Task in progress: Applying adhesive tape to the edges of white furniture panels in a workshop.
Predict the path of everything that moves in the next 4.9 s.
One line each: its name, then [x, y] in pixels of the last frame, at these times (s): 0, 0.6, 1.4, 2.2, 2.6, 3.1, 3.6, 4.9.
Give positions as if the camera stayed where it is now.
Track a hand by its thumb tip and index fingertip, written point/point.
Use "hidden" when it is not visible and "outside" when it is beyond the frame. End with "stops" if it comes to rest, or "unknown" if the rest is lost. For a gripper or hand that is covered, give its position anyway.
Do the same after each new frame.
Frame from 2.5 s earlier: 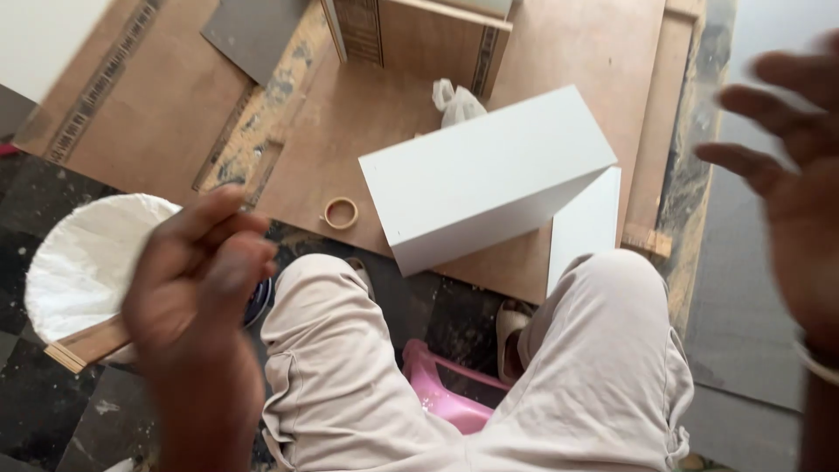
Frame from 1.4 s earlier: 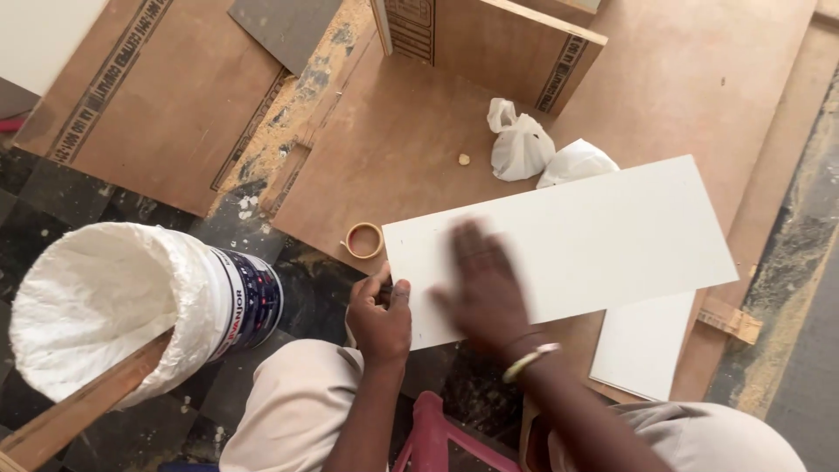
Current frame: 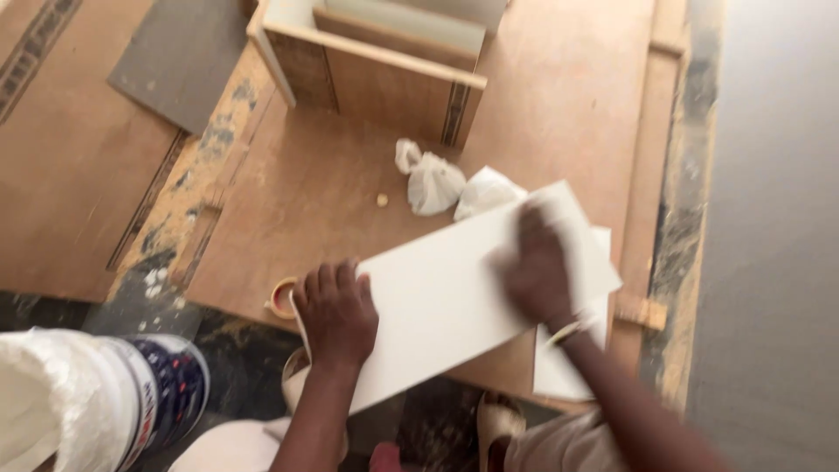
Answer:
left hand: [367, 283]/[352, 265] [361, 280]/[348, 266] [359, 272]/[345, 259] [357, 271]/[344, 258] [358, 270]/[345, 258] [360, 268]/[347, 255] [364, 266]/[351, 252] [294, 421]/[270, 431]
right hand: [488, 265]/[517, 218] [448, 295]/[478, 243] [394, 330]/[412, 266] [459, 277]/[489, 228] [444, 290]/[462, 234] [521, 260]/[553, 220] [506, 276]/[537, 232] [698, 365]/[675, 370]

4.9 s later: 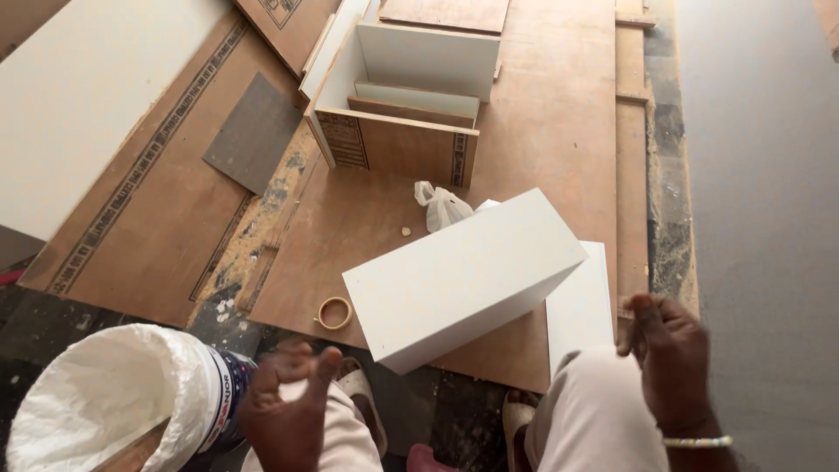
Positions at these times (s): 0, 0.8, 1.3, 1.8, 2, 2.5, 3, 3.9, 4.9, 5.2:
white laminated drawer box: [465, 278] [465, 278] [465, 278] [465, 278] [465, 278] [452, 284] [455, 275] [454, 278] [449, 286] [449, 286]
left hand: [337, 358]/[321, 367] [408, 295]/[378, 260] [405, 302]/[370, 270] [402, 304]/[369, 272] [394, 306]/[364, 277] [345, 324]/[339, 323] [372, 365]/[356, 357] [380, 372]/[357, 344] [327, 324]/[323, 320] [312, 310]/[317, 309]
right hand: [631, 306]/[619, 315] [476, 278]/[487, 238] [419, 295]/[435, 253] [495, 267]/[519, 227] [424, 311]/[440, 260] [557, 254]/[575, 243] [549, 265]/[560, 241] [526, 296]/[518, 271] [424, 318]/[427, 271] [464, 269]/[489, 229]

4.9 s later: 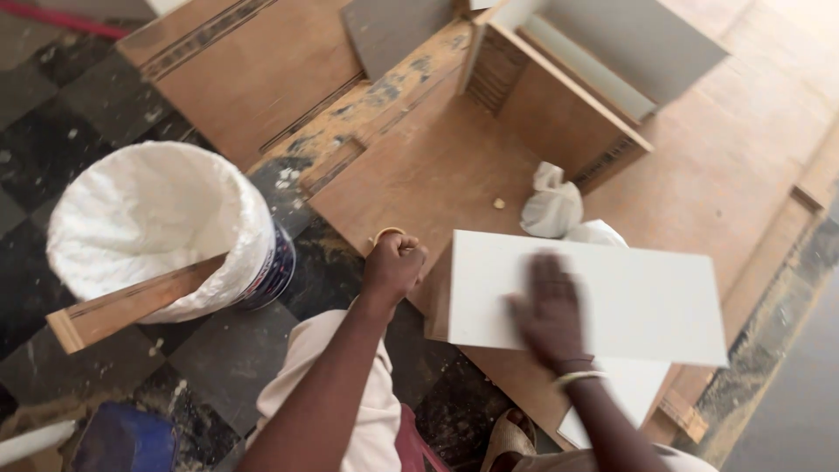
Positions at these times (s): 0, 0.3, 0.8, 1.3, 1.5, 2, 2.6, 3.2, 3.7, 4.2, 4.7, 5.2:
roll of masking tape: [389, 240] [389, 240] [389, 240] [389, 240] [389, 240] [389, 240] [389, 240] [389, 240] [392, 243] [408, 222] [534, 355] [492, 408]
white laminated drawer box: [583, 296] [583, 296] [583, 296] [569, 297] [561, 299] [564, 296] [572, 303] [581, 297] stops
left hand: [426, 252]/[418, 244] [421, 231]/[422, 232] [452, 252]/[442, 247] [453, 267]/[445, 251] [451, 264]/[443, 248] [453, 263]/[439, 244] [461, 253]/[459, 216] [403, 266]/[390, 260] [400, 278]/[399, 262] [417, 223]/[397, 218] [533, 368]/[548, 340] [477, 371]/[480, 375]
right hand: [515, 301]/[544, 259] [580, 278]/[628, 255] [487, 278]/[526, 232] [631, 284]/[676, 261] [668, 282]/[704, 279] [689, 309]/[705, 310] [538, 257]/[548, 253] [529, 287]/[544, 245] [527, 286]/[543, 256] [522, 269]/[535, 231] [550, 363]/[540, 331] [524, 432]/[514, 390]

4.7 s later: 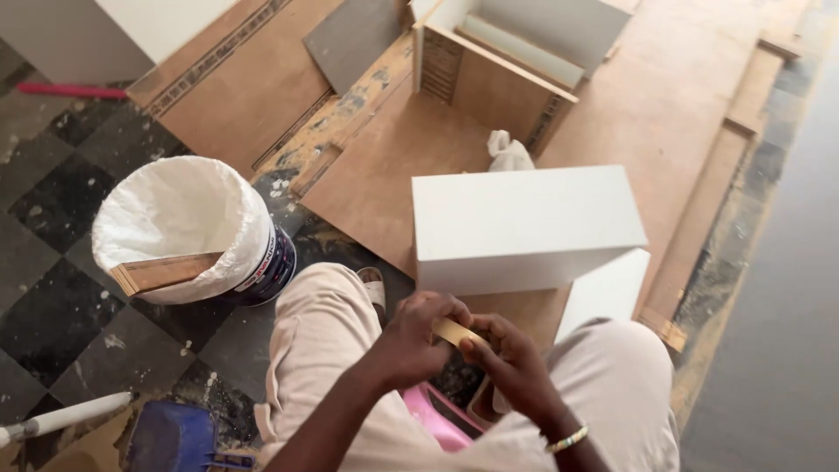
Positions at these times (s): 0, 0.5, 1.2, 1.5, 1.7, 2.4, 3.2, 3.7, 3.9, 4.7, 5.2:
roll of masking tape: [456, 334] [444, 408] outside [416, 432] [404, 406] [397, 388] [403, 391] [491, 387] [542, 410] [439, 443] [474, 416]
white laminated drawer box: [527, 223] [527, 223] [527, 223] [527, 223] [527, 223] [527, 223] [527, 223] [527, 223] [527, 223] [527, 223] [509, 295]
left hand: [452, 339]/[460, 315] [419, 368]/[428, 378] [434, 417]/[425, 426] [431, 363]/[413, 369] [427, 334]/[414, 332] [404, 316]/[379, 297] [412, 352]/[410, 338] [420, 353]/[411, 334] [423, 349]/[408, 334] [437, 415]/[432, 404] [449, 284]/[444, 262]
right hand: [469, 337]/[461, 319] [474, 423]/[463, 390] [441, 466]/[443, 434] [431, 404]/[440, 388] [420, 373]/[417, 366] [404, 359]/[398, 367] [406, 369]/[403, 371] [484, 377]/[482, 380] [537, 393]/[538, 390] [440, 433]/[475, 381] [466, 412]/[484, 383]

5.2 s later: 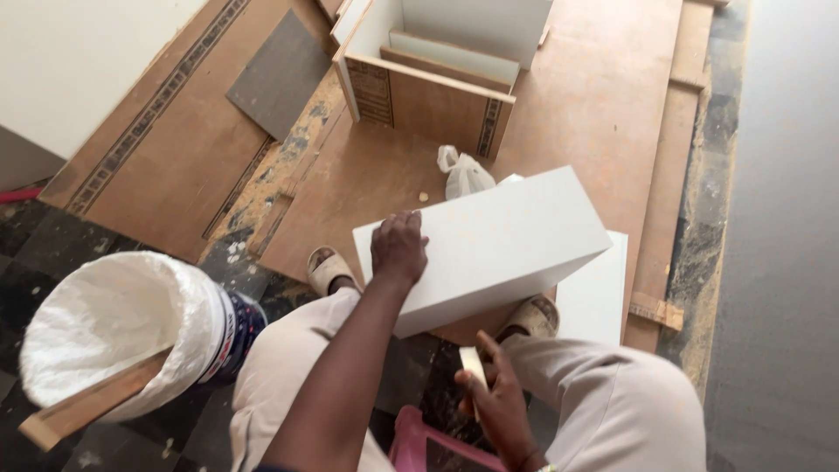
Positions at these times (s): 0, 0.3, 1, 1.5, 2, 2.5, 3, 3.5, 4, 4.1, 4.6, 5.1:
roll of masking tape: [473, 372] [476, 384] [512, 266] [467, 328] [431, 416] [442, 356] [446, 350] [476, 355] [643, 284] [637, 288] [632, 269] [650, 252]
left hand: [427, 243]/[418, 221] [428, 228]/[417, 218] [421, 230]/[411, 222] [434, 289]/[414, 272] [425, 381]/[417, 380] [442, 296]/[431, 297] [450, 306]/[436, 289] [449, 308]/[445, 285] [448, 306]/[441, 278] [448, 307]/[441, 278] [393, 292]/[371, 271] [363, 299]/[350, 297]
right hand: [464, 371]/[481, 335] [464, 380]/[484, 346] [478, 296]/[474, 287] [467, 337]/[465, 301] [428, 413]/[440, 362] [444, 322]/[442, 321] [446, 317]/[438, 319] [464, 332]/[467, 336] [602, 275]/[609, 234] [600, 278]/[601, 244] [605, 263]/[609, 239] [596, 244]/[607, 228]

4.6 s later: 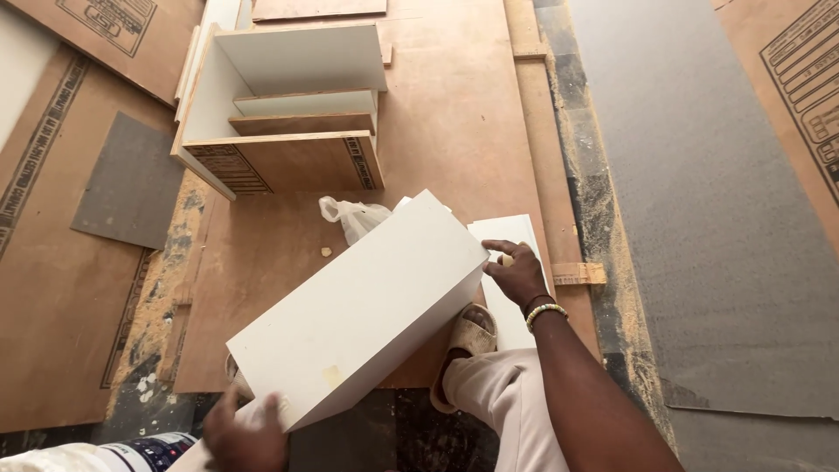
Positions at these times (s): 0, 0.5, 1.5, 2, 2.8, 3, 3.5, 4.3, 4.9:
roll of masking tape: [513, 264] [520, 241] [500, 244] [399, 373] outside outside outside [380, 421] [386, 411]
white laminated drawer box: [363, 308] [360, 319] [362, 323] [339, 327] stops
left hand: [287, 395]/[253, 384] [260, 415]/[249, 417] [274, 424]/[255, 424] [273, 418]/[250, 405] outside/[340, 469] outside outside [356, 362]/[344, 369] [358, 360]/[338, 359]
right hand: [486, 268]/[482, 242] [469, 255]/[475, 232] [470, 251]/[477, 247] [406, 405]/[404, 371] outside/[352, 448] outside/[358, 440] outside/[358, 434] [371, 384]/[373, 383] [372, 375]/[373, 379]

